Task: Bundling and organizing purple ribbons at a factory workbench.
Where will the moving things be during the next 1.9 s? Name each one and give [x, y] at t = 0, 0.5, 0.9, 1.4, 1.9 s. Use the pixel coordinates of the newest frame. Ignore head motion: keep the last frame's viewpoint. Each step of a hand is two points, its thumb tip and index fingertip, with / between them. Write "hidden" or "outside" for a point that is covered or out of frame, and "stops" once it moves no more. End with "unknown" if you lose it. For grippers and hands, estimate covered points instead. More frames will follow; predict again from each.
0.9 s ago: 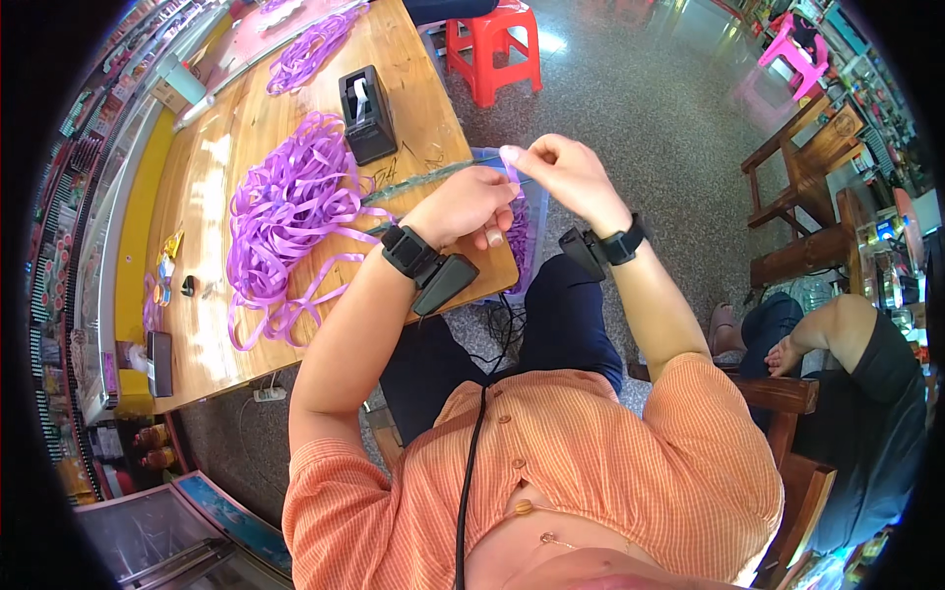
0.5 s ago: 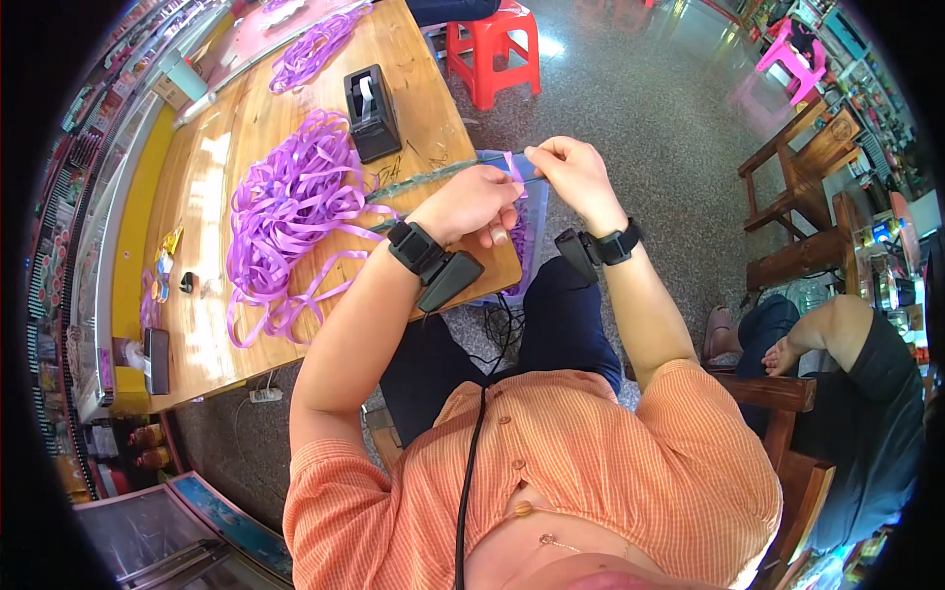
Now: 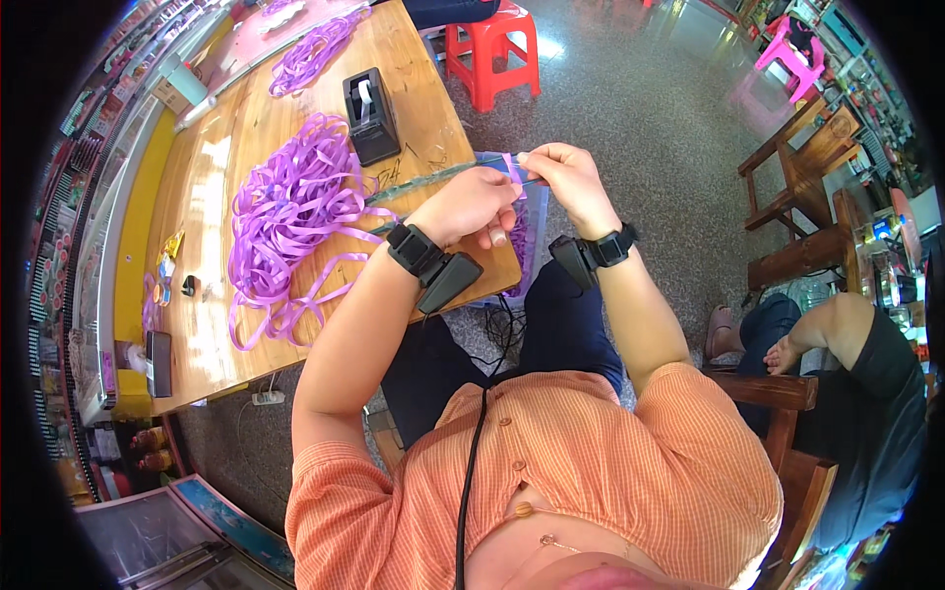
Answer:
small purple ribbon bundle: [514, 174] [514, 174] [552, 167] hidden hidden
loose purple ribbon strip: hidden hidden hidden [333, 167] [410, 149]
left hand: [521, 188]/[518, 204] [519, 188]/[515, 206] [502, 181]/[507, 188] [309, 161]/[309, 151] [396, 123]/[406, 104]
right hand: [522, 160]/[521, 166] [524, 162]/[517, 172] [547, 158]/[540, 165] [551, 164]/[555, 145] [430, 183]/[424, 157]

